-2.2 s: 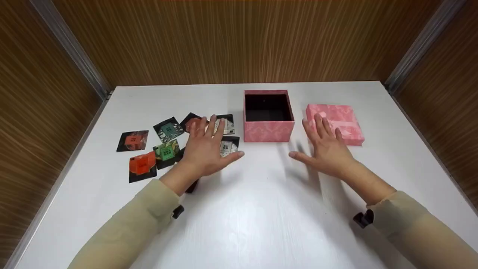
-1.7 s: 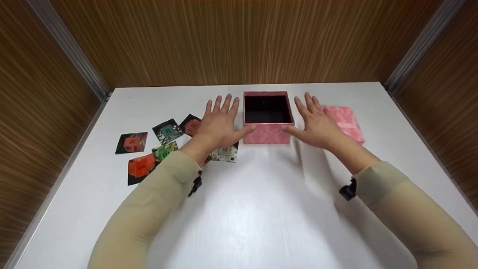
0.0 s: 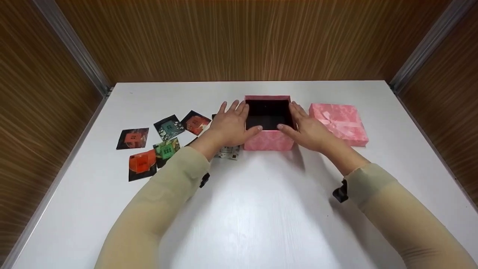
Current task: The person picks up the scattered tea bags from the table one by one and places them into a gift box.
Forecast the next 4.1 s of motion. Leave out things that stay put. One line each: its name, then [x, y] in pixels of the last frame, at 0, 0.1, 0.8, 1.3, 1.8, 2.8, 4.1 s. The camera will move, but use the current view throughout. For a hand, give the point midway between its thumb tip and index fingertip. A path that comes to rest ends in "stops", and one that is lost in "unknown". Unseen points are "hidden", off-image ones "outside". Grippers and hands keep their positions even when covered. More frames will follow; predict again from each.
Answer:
open pink gift box: [269, 123] [269, 125] [267, 135] [267, 142] [268, 151] [270, 160] [269, 160]
left hand: [258, 114] [258, 116] [256, 127] [256, 135] [256, 145] [256, 155] [212, 122]
right hand: [288, 113] [288, 115] [288, 126] [288, 135] [290, 145] [294, 151] [294, 150]

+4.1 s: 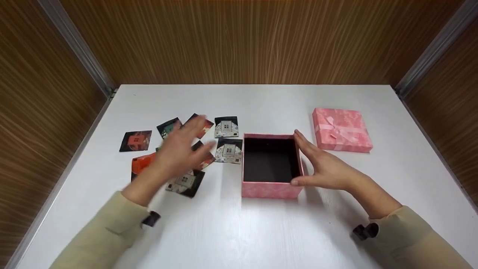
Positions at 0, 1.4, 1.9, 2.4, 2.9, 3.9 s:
dark red tea bag: [135, 140] [136, 141] [136, 139] [136, 139] [133, 138] [152, 125]
left hand: [215, 127] [141, 131] [140, 133] [138, 133] [139, 135] [158, 119]

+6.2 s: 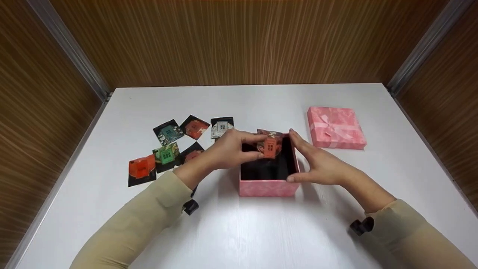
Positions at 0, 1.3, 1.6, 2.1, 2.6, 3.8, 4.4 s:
dark red tea bag: [270, 146] [276, 155] [276, 155] [276, 158] [276, 160] [273, 165] [273, 165]
left hand: [270, 145] [281, 154] [281, 154] [279, 161] [277, 163] [201, 116] [150, 154]

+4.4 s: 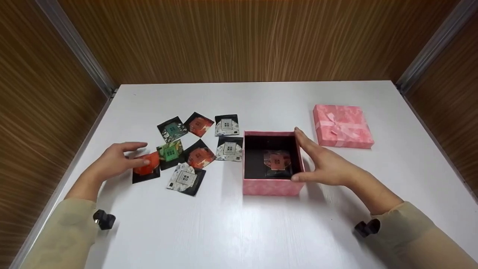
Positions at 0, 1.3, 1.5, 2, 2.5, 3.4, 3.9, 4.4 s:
bright orange tea bag: [146, 167] [143, 162] [146, 159] [147, 136] [202, 123] [263, 138] [272, 147] [279, 153]
left hand: [154, 151] [147, 158] [145, 153] [149, 124] [205, 119] [268, 134] [278, 144] [286, 149]

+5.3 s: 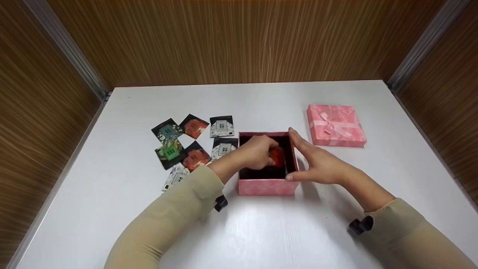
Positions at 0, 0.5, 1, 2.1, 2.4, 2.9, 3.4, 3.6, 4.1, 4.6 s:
left hand: [279, 158] [279, 157] [279, 151] [171, 114] [166, 117] [163, 125] [166, 129] stops

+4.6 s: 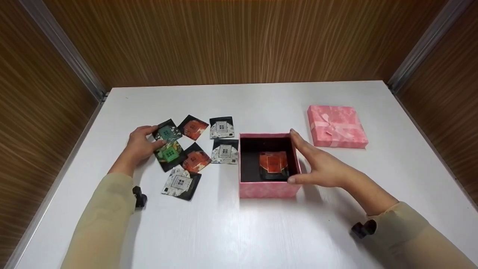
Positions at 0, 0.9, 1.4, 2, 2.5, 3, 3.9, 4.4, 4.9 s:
teal green tea bag: [167, 132] [161, 131] [151, 122] [181, 106] [217, 114] [239, 127] [265, 150] [272, 158] [276, 160]
left hand: [166, 131] [159, 128] [154, 118] [181, 103] [215, 110] [238, 123] [266, 145] [276, 152] [280, 155]

